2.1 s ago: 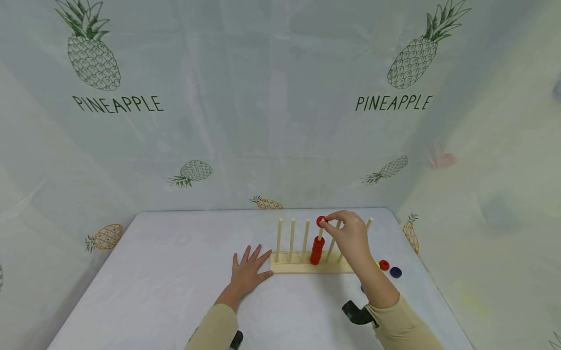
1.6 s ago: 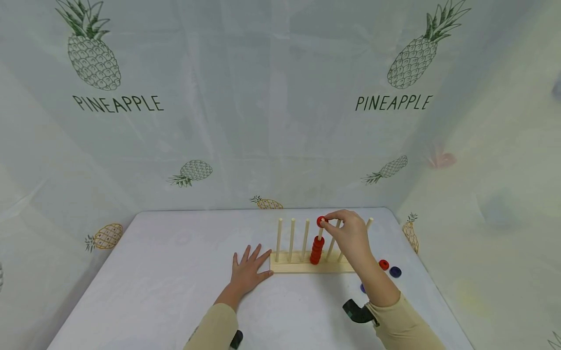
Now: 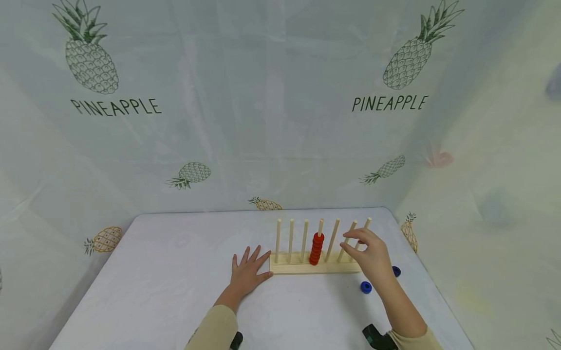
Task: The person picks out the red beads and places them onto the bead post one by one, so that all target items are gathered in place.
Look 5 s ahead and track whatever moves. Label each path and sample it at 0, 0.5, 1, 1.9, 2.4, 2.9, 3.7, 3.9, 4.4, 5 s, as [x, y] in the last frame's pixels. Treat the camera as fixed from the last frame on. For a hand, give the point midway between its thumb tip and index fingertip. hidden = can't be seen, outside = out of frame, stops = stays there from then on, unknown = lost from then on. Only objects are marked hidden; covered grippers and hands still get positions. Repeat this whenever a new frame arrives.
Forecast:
right hand: [347, 244] [353, 250] [363, 252] [381, 257] [387, 260] [389, 263] [389, 267] stops

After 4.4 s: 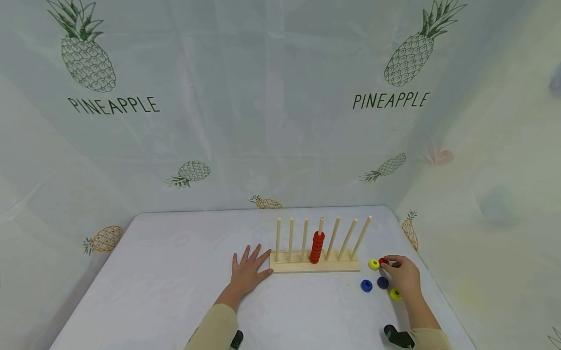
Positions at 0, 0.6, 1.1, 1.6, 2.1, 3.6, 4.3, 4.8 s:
red wooden bead: [383, 262] [384, 261] [384, 261] [383, 261] [384, 260] [365, 253] [356, 251] [351, 247]
right hand: [389, 266] [389, 267] [389, 267] [389, 266] [389, 264] [369, 256] [360, 255] [355, 253]

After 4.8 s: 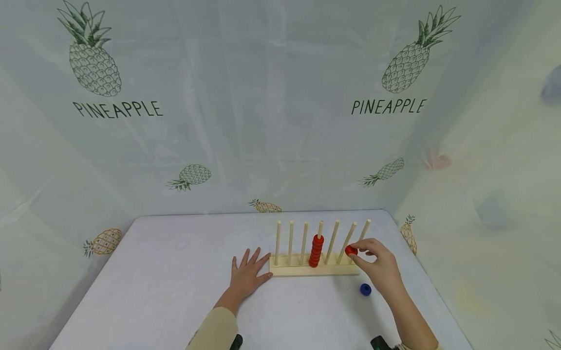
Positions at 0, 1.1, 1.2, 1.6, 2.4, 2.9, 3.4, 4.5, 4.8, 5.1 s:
red wooden bead: [351, 250] [339, 238] [338, 237] [335, 232] [328, 225] [325, 222] stops
right hand: [354, 255] [341, 243] [341, 242] [338, 237] [330, 230] [327, 227] stops

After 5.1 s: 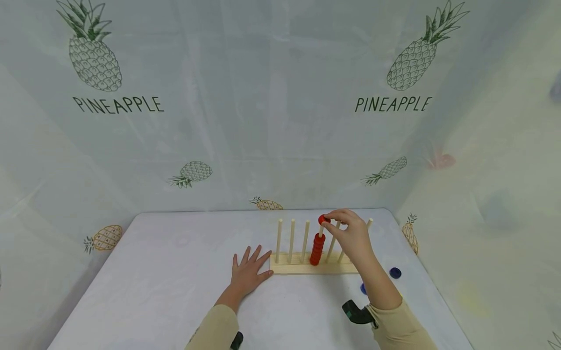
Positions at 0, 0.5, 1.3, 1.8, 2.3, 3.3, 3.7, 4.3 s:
red wooden bead: [324, 220] [324, 219] [324, 220] [322, 222] [321, 232] stops
right hand: [326, 223] [325, 223] [324, 224] [324, 226] [324, 225] [325, 241] [327, 250] [336, 257]

